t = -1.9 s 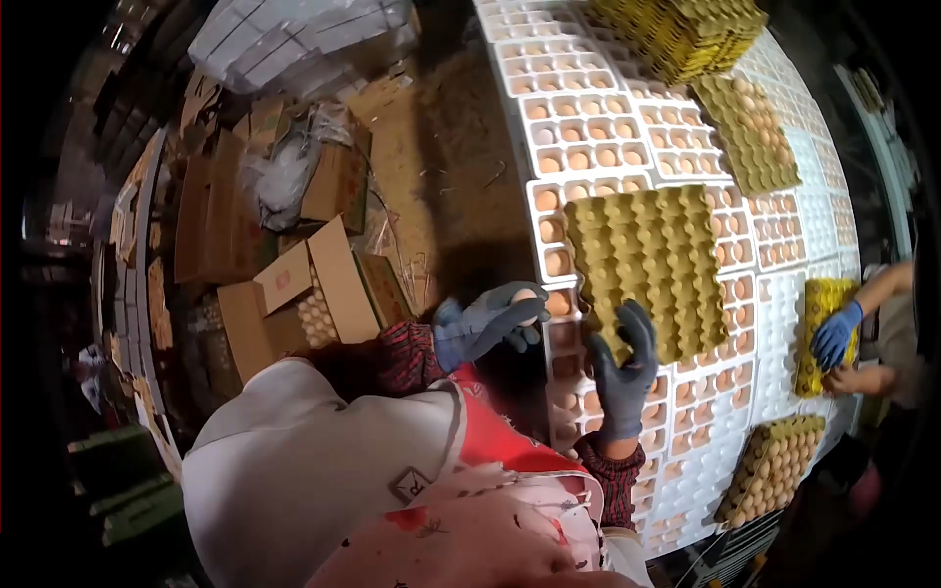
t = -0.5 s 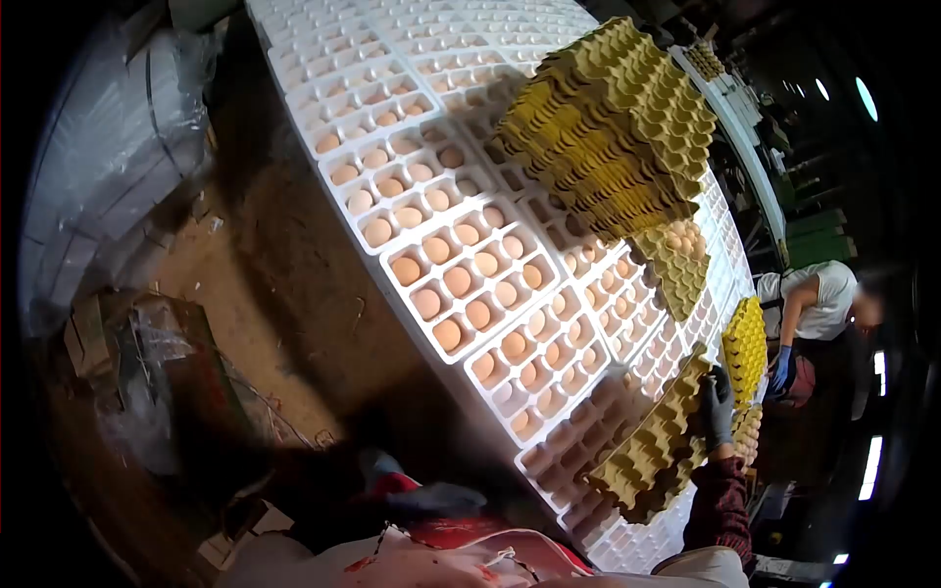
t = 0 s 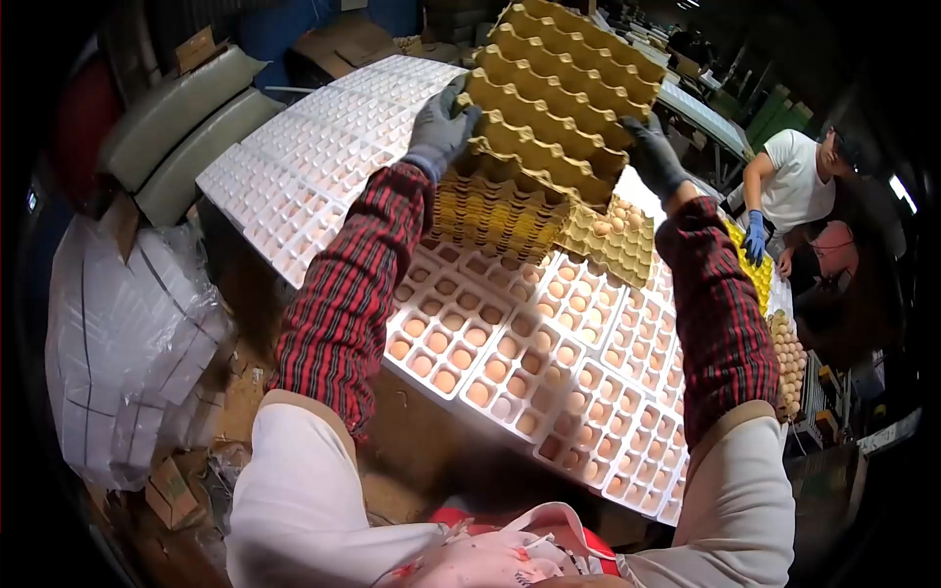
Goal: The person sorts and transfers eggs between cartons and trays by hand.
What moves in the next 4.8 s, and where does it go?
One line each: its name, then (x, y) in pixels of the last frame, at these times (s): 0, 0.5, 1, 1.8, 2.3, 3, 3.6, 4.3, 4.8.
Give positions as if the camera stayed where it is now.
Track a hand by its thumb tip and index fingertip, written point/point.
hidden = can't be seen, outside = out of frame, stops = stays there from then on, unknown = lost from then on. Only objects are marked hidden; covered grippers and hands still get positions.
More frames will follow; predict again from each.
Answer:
olive pulp egg tray: (556, 96) (514, 141) (591, 155) (591, 155) hidden hidden hidden hidden hidden
yellow egg tray: (748, 268) (748, 268) (622, 85) (558, 51) (517, 118) (519, 131) stops
olive pulp egg tray: (788, 365) (788, 365) (788, 365) (788, 365) (788, 365) (788, 365) (796, 360) (683, 400) (677, 396)
handful of brown eggs: hidden hidden hidden hidden hidden hidden hidden (715, 437) (735, 444)
left hand: (478, 105)/(461, 81) (416, 142)/(408, 149) (586, 84)/(553, 29) (580, 114)/(571, 107) (550, 152)/(542, 137) (792, 359)/(778, 345) (796, 350)/(785, 340) (663, 418)/(648, 397) (696, 463)/(702, 448)
right hand: (628, 113)/(621, 99) (539, 155)/(575, 143) (642, 442)/(649, 424) (667, 510)/(669, 503) (691, 526)/(699, 519) (804, 403)/(799, 406) (805, 383)/(802, 383) (711, 441)/(724, 426) (740, 448)/(737, 436)

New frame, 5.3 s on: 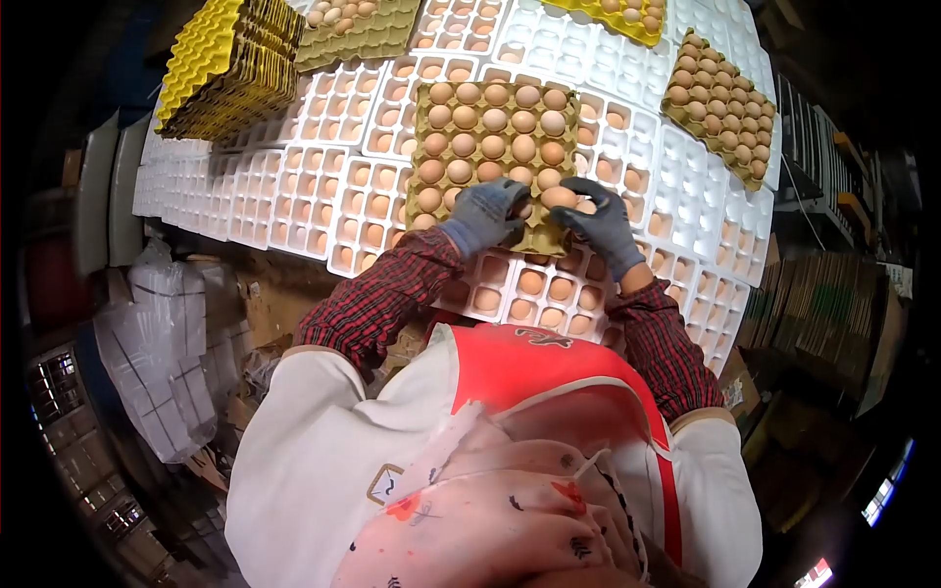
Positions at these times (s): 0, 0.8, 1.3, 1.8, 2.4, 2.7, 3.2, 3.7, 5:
brown egg: hidden (596, 180) (729, 273) (670, 228) (325, 327) (357, 259) hidden hidden hidden
handful of brown eggs: (520, 210) (533, 163) (691, 212) (628, 136) hidden hidden hidden hidden hidden
handful of brown eggs: (565, 200) (618, 175) (742, 237) hidden hidden hidden hidden hidden hidden
handful of brown eggs: hidden hidden hidden hidden hidden hidden hidden (407, 231) (379, 228)
left hand: (524, 215)/(521, 193) (552, 186)/(544, 165) (693, 214)/(699, 205) (641, 141)/(640, 129) (313, 331)/(328, 315) (352, 256)/(357, 253) (353, 203)/(351, 203) (395, 301)/(397, 282) (369, 225)/(389, 200)
right hand: (562, 211)/(563, 185) (593, 195)/(604, 173) (739, 253)/(732, 246) (680, 228)/(671, 203) (392, 202)/(386, 176) (408, 199)/(407, 173) (395, 208)/(397, 181) (481, 208)/(491, 185) (459, 199)/(455, 181)

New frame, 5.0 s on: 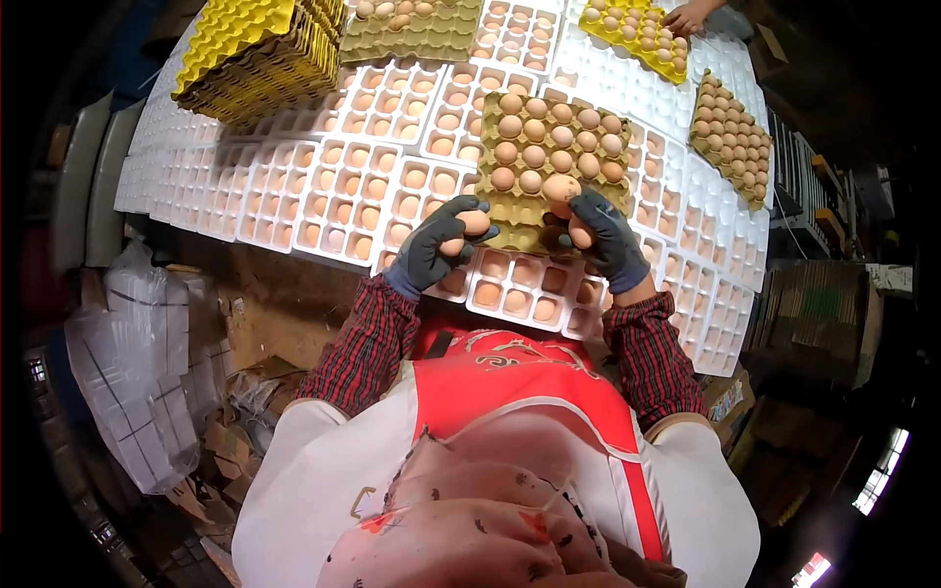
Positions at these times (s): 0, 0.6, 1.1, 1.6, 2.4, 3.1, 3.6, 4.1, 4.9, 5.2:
handful of brown eggs: (465, 229) (609, 266) (717, 205) hidden hidden hidden hidden hidden hidden hidden
handful of brown eggs: (568, 206) (628, 265) (739, 236) hidden hidden hidden hidden hidden hidden hidden
handful of brown eggs: hidden hidden hidden hidden (598, 163) (586, 116) (585, 83) (584, 79) hidden hidden
handful of brown eggs: hidden hidden hidden hidden (623, 168) (624, 122) (611, 121) (609, 122) (632, 86) (617, 79)
left hand: (456, 225)/(474, 201) (625, 282)/(628, 251) (723, 219)/(726, 205) (702, 170)/(701, 153) (599, 173)/(601, 163) (597, 126)/(589, 118) (598, 88)/(598, 82) (595, 90)/(584, 74) (613, 59)/(609, 53) (606, 65)/(616, 55)
right hand: (577, 203)/(560, 188) (641, 257)/(626, 250) (727, 242)/(738, 234) (730, 192)/(731, 180) (623, 173)/(620, 159) (627, 135)/(630, 109) (614, 130)/(611, 112) (614, 132)/(610, 108) (635, 74)/(628, 73) (601, 84)/(606, 81)

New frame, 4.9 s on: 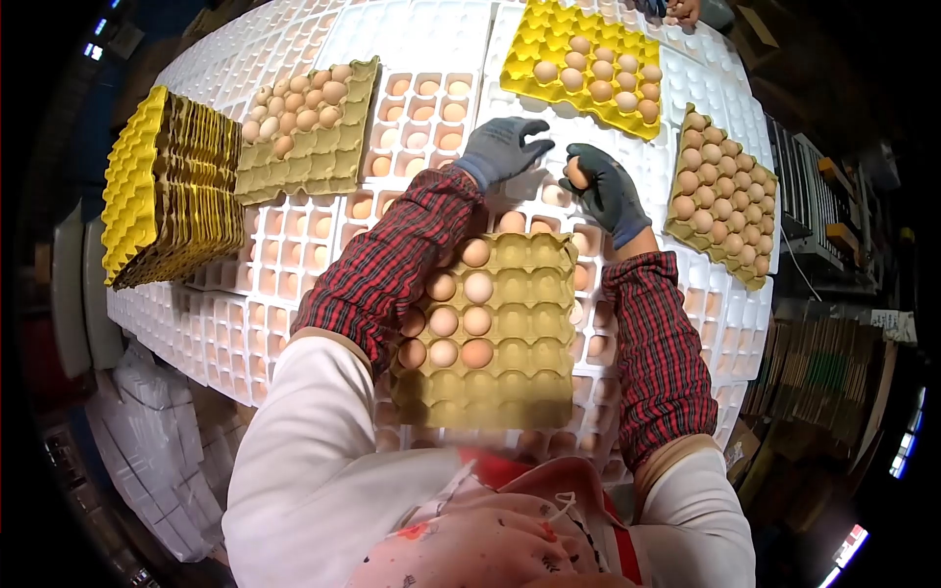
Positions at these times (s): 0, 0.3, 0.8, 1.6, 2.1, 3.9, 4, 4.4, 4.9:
handful of brown eggs: (576, 173) (552, 174) (523, 201) hidden hidden hidden hidden hidden hidden
handful of brown eggs: hidden hidden hidden (431, 369) (408, 369) (505, 131) (550, 142) hidden hidden
handful of brown eggs: hidden hidden hidden (480, 354) (476, 327) (650, 177) (657, 186) (629, 184) hidden
left hand: (545, 141)/(540, 129) (539, 145)/(553, 126) (514, 135)/(521, 122) (456, 282)/(458, 257) (414, 382)/(413, 348) (521, 112)/(523, 112) (564, 136)/(566, 122) (576, 174)/(582, 148) (411, 345)/(409, 312)
right hand: (579, 156)/(571, 153) (527, 191)/(537, 178) (516, 205)/(518, 190) (533, 301)/(533, 273) (475, 339)/(477, 319) (639, 170)/(644, 153) (655, 182)/(654, 164) (620, 182)/(630, 165) (437, 332)/(439, 309)

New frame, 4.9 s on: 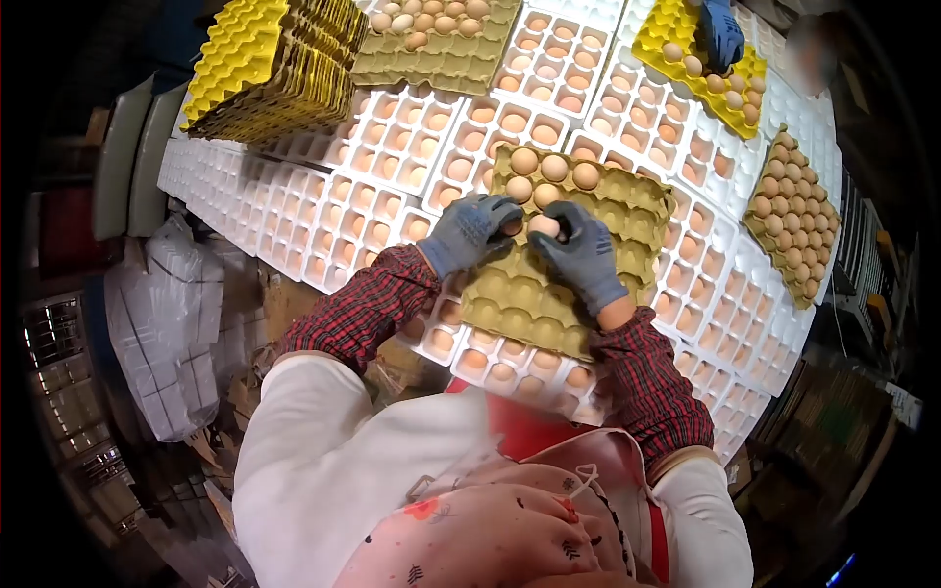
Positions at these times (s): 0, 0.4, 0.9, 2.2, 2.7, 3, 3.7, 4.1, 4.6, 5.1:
olive pulp egg tray: (566, 250) (566, 250) (566, 250) (566, 250) (566, 250) (589, 259) (584, 267) (584, 267) (584, 267) hidden
olive pulp egg tray: (794, 213) (794, 213) (794, 213) (794, 213) (794, 213) (795, 215) (791, 213) (785, 209) (737, 253) (553, 252)
handful of brown eggs: (509, 225) (514, 187) (492, 148) (777, 293) hidden hidden hidden hidden hidden hidden
handful of brown eggs: (544, 226) (557, 194) (589, 171) (789, 362) (756, 334) hidden hidden hidden hidden hidden
brown egg: hidden hidden (528, 159) (528, 159) (528, 159) (594, 159) (738, 176) (751, 178) (681, 369) (544, 395)
left hand: (509, 242)/(518, 209) (508, 184)/(511, 169) (498, 156)/(511, 126) (786, 279)/(786, 278) (669, 232)/(685, 198) (568, 185)/(591, 163) (771, 207)/(753, 184) (785, 182)/(769, 160) (722, 361)/(706, 319) (561, 401)/(557, 377)
right hand: (542, 233)/(549, 213) (559, 201)/(562, 177) (595, 177)/(599, 163) (785, 361)/(792, 350) (753, 325)/(766, 311) (804, 290)/(817, 287) (826, 267)/(831, 270) (819, 243)/(809, 252) (804, 231)/(802, 223) (583, 173)/(589, 161)

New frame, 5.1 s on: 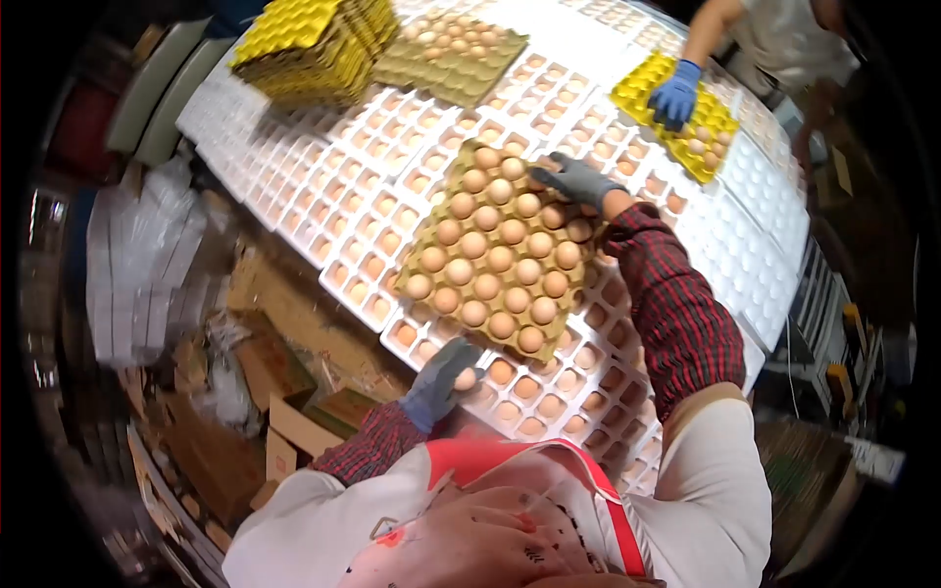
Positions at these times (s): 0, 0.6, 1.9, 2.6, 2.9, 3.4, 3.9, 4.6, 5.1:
olive pulp egg tray: (500, 250) (555, 215) hidden (573, 209) stops
pulp tray full of eggs: hidden hidden (334, 518) (342, 526) (346, 530) (345, 537) (347, 528) (355, 540) outside
brown egg: (465, 378) (505, 128) hidden hidden hidden hidden hidden hidden hidden
left hand: (477, 376)/(477, 350) (526, 150)/(520, 144) (332, 503)/(337, 501) (385, 542)/(398, 547) (384, 537)/(398, 542) (381, 537)/(397, 541) (380, 538)/(396, 541) (384, 544)/(401, 543) outside
right hand: (531, 170)/(544, 171) (621, 267)/(613, 271) (348, 471)/(349, 466) (377, 535)/(377, 534) (378, 537)/(378, 535) (413, 569)/(414, 567) (401, 559)/(403, 556) (355, 554)/(357, 546) outside/(459, 577)

